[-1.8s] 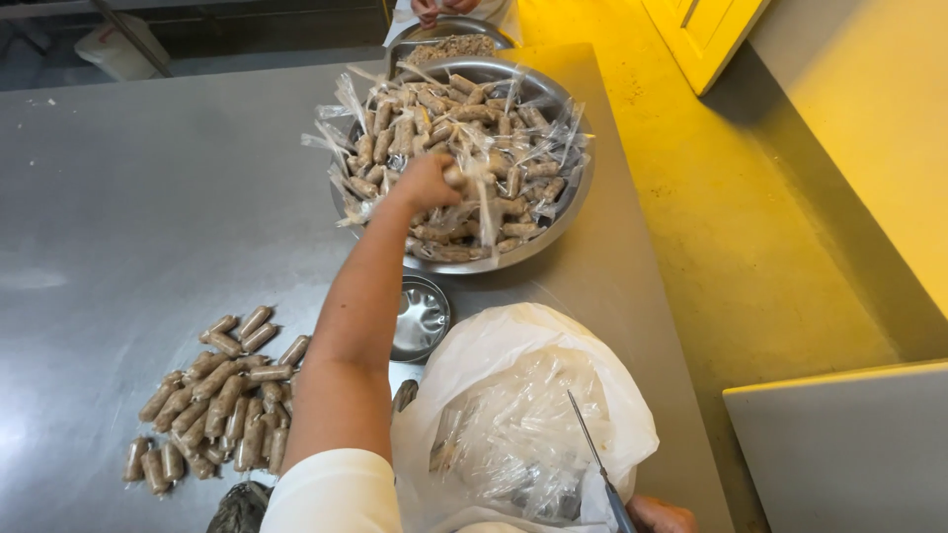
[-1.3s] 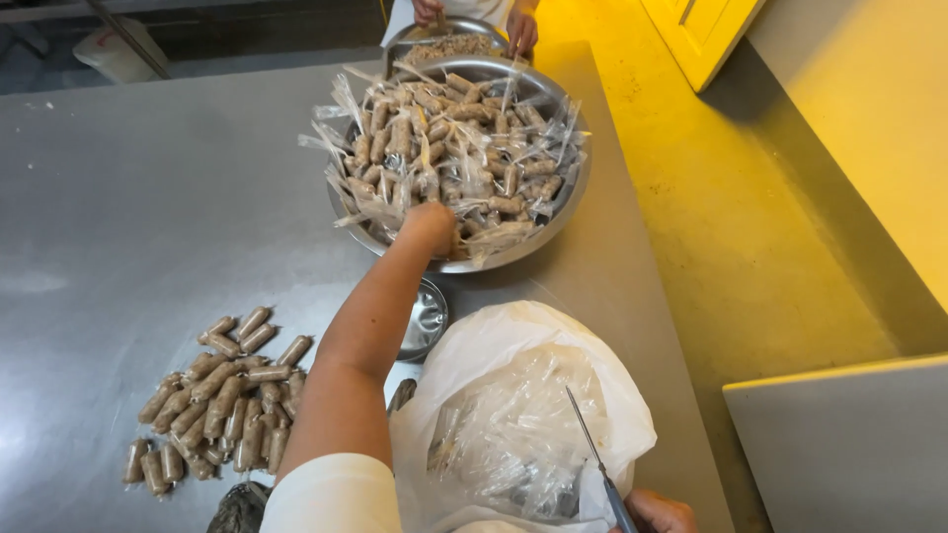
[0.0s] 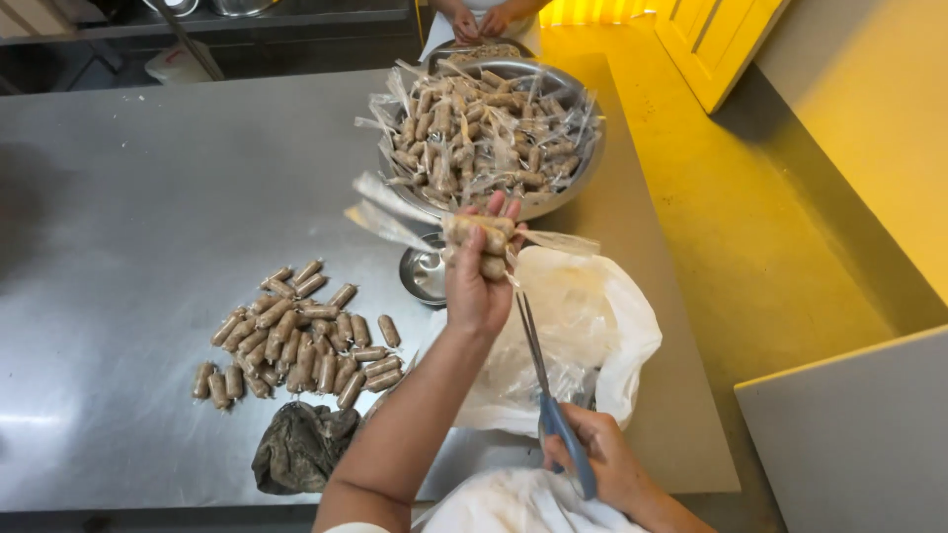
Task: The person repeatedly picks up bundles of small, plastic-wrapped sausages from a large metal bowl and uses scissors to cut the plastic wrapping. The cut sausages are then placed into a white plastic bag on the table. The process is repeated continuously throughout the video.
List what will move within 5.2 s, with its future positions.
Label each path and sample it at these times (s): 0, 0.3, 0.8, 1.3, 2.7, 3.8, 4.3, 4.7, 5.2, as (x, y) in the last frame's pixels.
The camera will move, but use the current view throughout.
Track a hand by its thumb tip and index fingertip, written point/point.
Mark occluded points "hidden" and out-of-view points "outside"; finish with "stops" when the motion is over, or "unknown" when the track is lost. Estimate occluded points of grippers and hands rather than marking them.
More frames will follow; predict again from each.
blue-handled scissors: (547, 397) (547, 414) (547, 416) (553, 421) (535, 412) (542, 408) (544, 401) (571, 418) (579, 435)
bunch of plastic-wrapped sausages: (481, 244) (488, 293) (490, 304) (499, 313) (484, 317) (486, 325) (494, 335) (485, 313) (514, 347)
left hand: (480, 226)/(477, 212) (479, 276)/(474, 270) (484, 286)/(475, 282) (515, 308)/(489, 291) (468, 306)/(467, 291) (472, 312)/(473, 296) (483, 323)/(481, 308) (510, 327)/(490, 289) (497, 355)/(511, 297)
right hand: (546, 434)/(550, 450) (536, 455)/(564, 463) (543, 453)/(552, 469) (565, 461)/(552, 484) (534, 446)/(538, 466) (546, 446)/(541, 456) (555, 436)/(541, 459) (567, 469)/(573, 464) (576, 488)/(612, 480)

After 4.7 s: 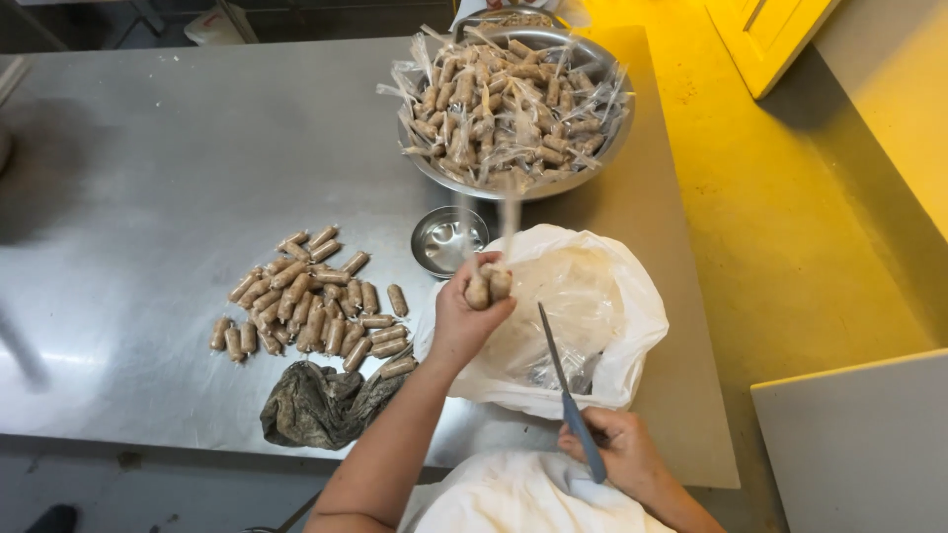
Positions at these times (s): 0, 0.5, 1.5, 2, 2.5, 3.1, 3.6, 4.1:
blue-handled scissors: (567, 395) (574, 412) (577, 407) (579, 415) (583, 411) (586, 406) (587, 409) (633, 388)
bunch of plastic-wrapped sausages: (487, 284) (514, 320) (520, 345) (495, 317) (504, 326) (519, 352) (526, 349) (358, 297)
left hand: (511, 300)/(495, 260) (497, 327)/(515, 269) (495, 334)/(543, 281) (486, 345)/(497, 252) (493, 353)/(508, 261) (513, 376)/(539, 341) (523, 374)/(545, 340) (373, 297)/(365, 266)
right hand: (559, 445)/(565, 441) (565, 464)/(603, 459) (573, 453)/(609, 456) (575, 464)/(618, 456) (577, 458)/(619, 459) (580, 454)/(622, 448) (582, 453)/(619, 456) (636, 428)/(638, 436)

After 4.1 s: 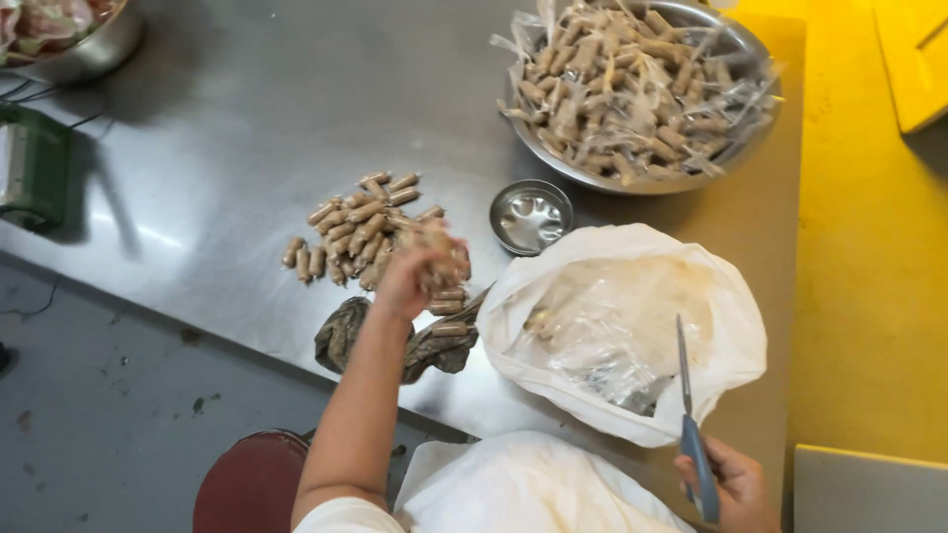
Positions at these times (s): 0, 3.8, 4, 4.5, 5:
blue-handled scissors: (689, 419) (700, 414) (683, 384) (618, 381) (603, 383)
bunch of plastic-wrapped sausages: hidden (688, 85) (679, 99) (599, 228) (589, 254)
left hand: (449, 256)/(446, 222) (699, 102)/(711, 86) (691, 99)/(718, 62) (587, 205)/(593, 202) (573, 233)/(577, 224)
right hand: (681, 460)/(681, 468) (681, 441)/(669, 439) (657, 419)/(663, 417) (603, 417)/(608, 431) (587, 418)/(597, 435)

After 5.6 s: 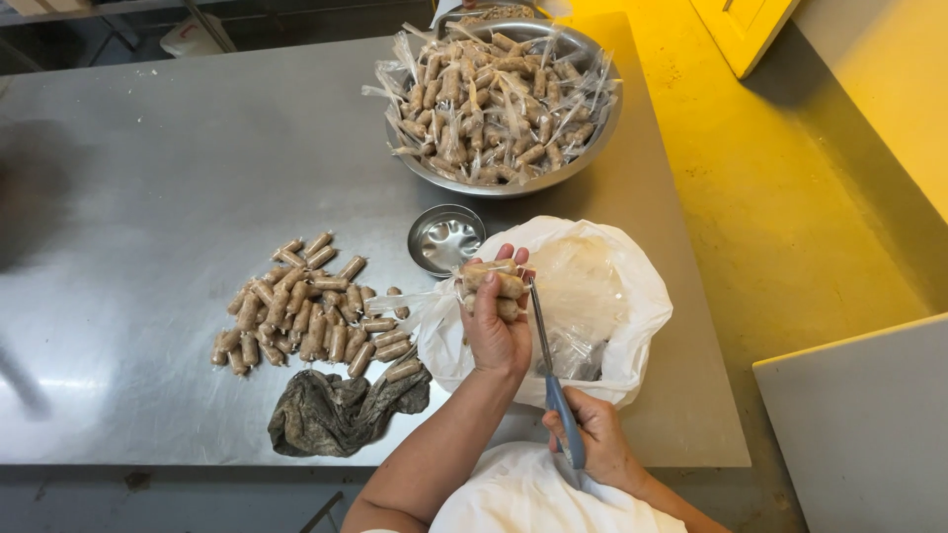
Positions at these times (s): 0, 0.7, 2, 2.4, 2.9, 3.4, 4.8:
blue-handled scissors: (550, 376) (562, 382) (560, 373) (598, 346) (600, 389) (593, 402) (585, 404)
bunch of plastic-wrapped sausages: (493, 289) (506, 297) (510, 310) (494, 267) (513, 302) (522, 336) (523, 336)
left hand: (494, 275)/(478, 262) (497, 281)/(493, 269) (505, 294)/(497, 282) (519, 281)/(503, 256) (524, 323)/(532, 289) (522, 366)/(545, 300) (522, 361)/(550, 288)
right hand: (547, 412)/(556, 427) (549, 425)/(590, 428) (563, 407)/(564, 426) (597, 384)/(601, 397) (604, 440)/(636, 439) (604, 453)/(631, 455) (597, 451)/(621, 450)

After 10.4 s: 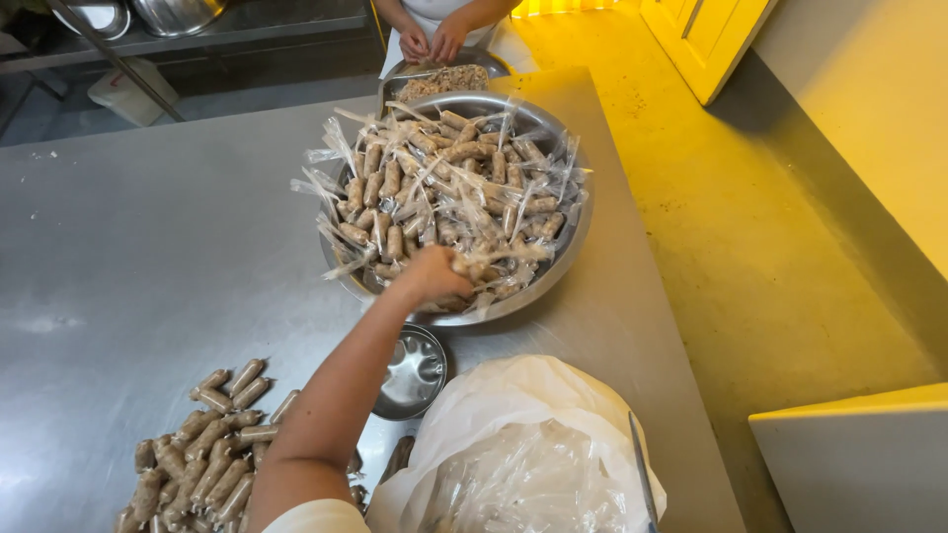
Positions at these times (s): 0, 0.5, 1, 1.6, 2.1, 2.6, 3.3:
bunch of plastic-wrapped sausages: (468, 268) (414, 238) (377, 251) (447, 449) (491, 488) (463, 457) (460, 498)
left hand: (469, 290)/(459, 275) (430, 247)/(409, 244) (388, 273)/(400, 216) (414, 431)/(478, 394) (460, 461)/(529, 442) (442, 441)/(463, 413) (461, 493)/(456, 447)

